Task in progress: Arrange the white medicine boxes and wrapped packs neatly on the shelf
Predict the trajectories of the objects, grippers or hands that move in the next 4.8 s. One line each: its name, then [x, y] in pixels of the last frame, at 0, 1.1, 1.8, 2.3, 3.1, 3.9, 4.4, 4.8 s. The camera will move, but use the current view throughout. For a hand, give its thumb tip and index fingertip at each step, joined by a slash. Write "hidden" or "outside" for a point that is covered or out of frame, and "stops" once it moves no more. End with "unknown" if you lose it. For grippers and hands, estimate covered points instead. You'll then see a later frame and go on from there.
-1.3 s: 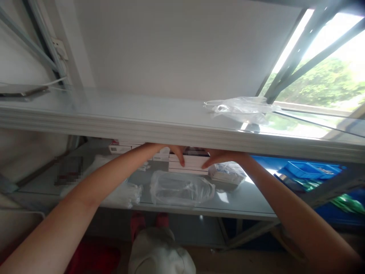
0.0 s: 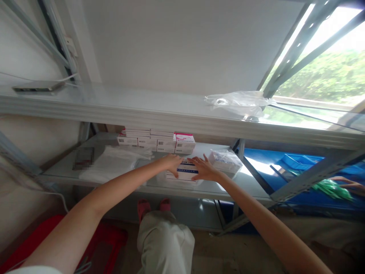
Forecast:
clear plastic bag: [178, 181] [180, 173] [179, 170] [180, 169] [178, 167] [177, 166] stops
left hand: [177, 179]/[184, 160] [157, 158]/[158, 164] [159, 154]/[175, 152] [163, 186]/[163, 170] [169, 180]/[165, 174] [169, 180]/[165, 172] [168, 179]/[164, 171] [167, 170]/[157, 153]
right hand: [191, 179]/[186, 159] [208, 156]/[203, 158] [200, 157]/[196, 151] [191, 186]/[192, 175] [191, 181]/[191, 176] [191, 177]/[189, 177] [191, 179]/[190, 180] [203, 169]/[204, 157]

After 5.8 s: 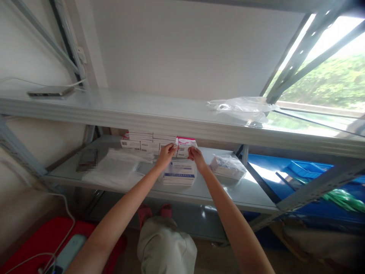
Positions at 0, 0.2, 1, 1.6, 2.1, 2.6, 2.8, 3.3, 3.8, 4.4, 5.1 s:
left hand: [177, 148]/[177, 151] [173, 145]/[177, 146] [172, 180]/[178, 172] [173, 178]/[175, 179] [172, 152]/[170, 148] [167, 141]/[165, 148] [168, 140]/[166, 146] [167, 159]/[163, 148] [168, 184]/[167, 177] [165, 178]/[162, 177] [167, 179]/[162, 175]
right hand: [191, 146]/[189, 152] [192, 144]/[189, 151] [185, 186]/[180, 174] [181, 181]/[184, 166] [181, 154]/[185, 151] [195, 145]/[193, 151] [194, 144]/[192, 151] [195, 157]/[192, 151] [188, 182]/[190, 181] [186, 181]/[188, 181] [191, 180]/[190, 183]

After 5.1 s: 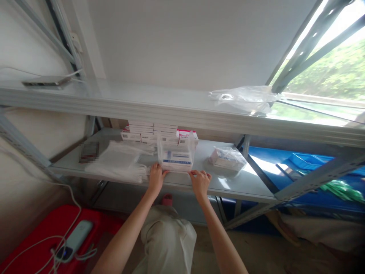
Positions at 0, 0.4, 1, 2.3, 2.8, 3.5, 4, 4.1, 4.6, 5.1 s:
clear plastic bag: [176, 157] [177, 158] [176, 159] [173, 162] [172, 163] [174, 165] [174, 168] [174, 166] [176, 164] [177, 163]
left hand: [168, 171]/[163, 167] [163, 159]/[154, 150] [163, 138]/[163, 140] [164, 150]/[164, 147] [166, 144]/[165, 146] [161, 143]/[163, 143] [167, 147]/[164, 144] [164, 152]/[161, 145] [157, 140]/[154, 143] [164, 135]/[161, 139]
right hand: [191, 171]/[190, 174] [198, 162]/[200, 155] [194, 140]/[189, 146] [182, 163]/[175, 163] [178, 168]/[169, 153] [177, 170]/[172, 154] [176, 172]/[171, 156] [178, 166]/[176, 154] [205, 148]/[202, 151] [197, 141]/[193, 147]

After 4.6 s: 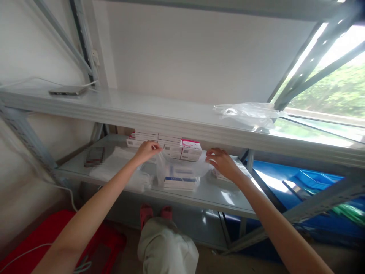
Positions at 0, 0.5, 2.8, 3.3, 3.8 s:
left hand: [163, 150]/[159, 152] [170, 145]/[167, 148] [186, 157]/[191, 158] [179, 162]/[180, 160] [182, 160]/[182, 160]
right hand: [209, 160]/[206, 163] [201, 153]/[197, 158] unknown

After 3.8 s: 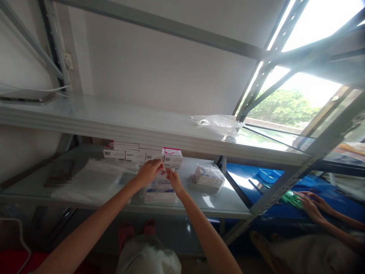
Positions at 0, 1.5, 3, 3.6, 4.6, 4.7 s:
left hand: [162, 169]/[163, 168] [163, 174]/[162, 180] [161, 173]/[162, 174] [149, 177]/[151, 180] [149, 182]/[150, 183] [149, 182]/[151, 183]
right hand: [167, 167]/[163, 174] [167, 176]/[161, 176] [170, 176]/[162, 175] [176, 179]/[175, 181] [178, 183]/[179, 187] [177, 183]/[179, 187]

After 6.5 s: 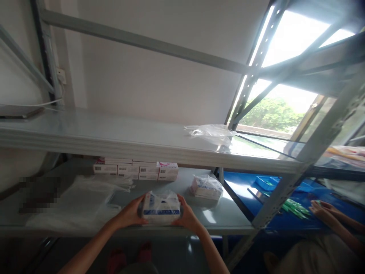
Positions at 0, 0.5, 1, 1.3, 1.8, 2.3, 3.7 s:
stack of white and blue medicine boxes: [161, 210] [205, 181] [211, 182] stops
clear plastic bag: [161, 207] [205, 180] [211, 181] [211, 182] stops
left hand: [146, 222]/[151, 192] [194, 190]/[193, 171] [202, 195]/[197, 176] [200, 190]/[196, 179] [200, 188]/[198, 185] stops

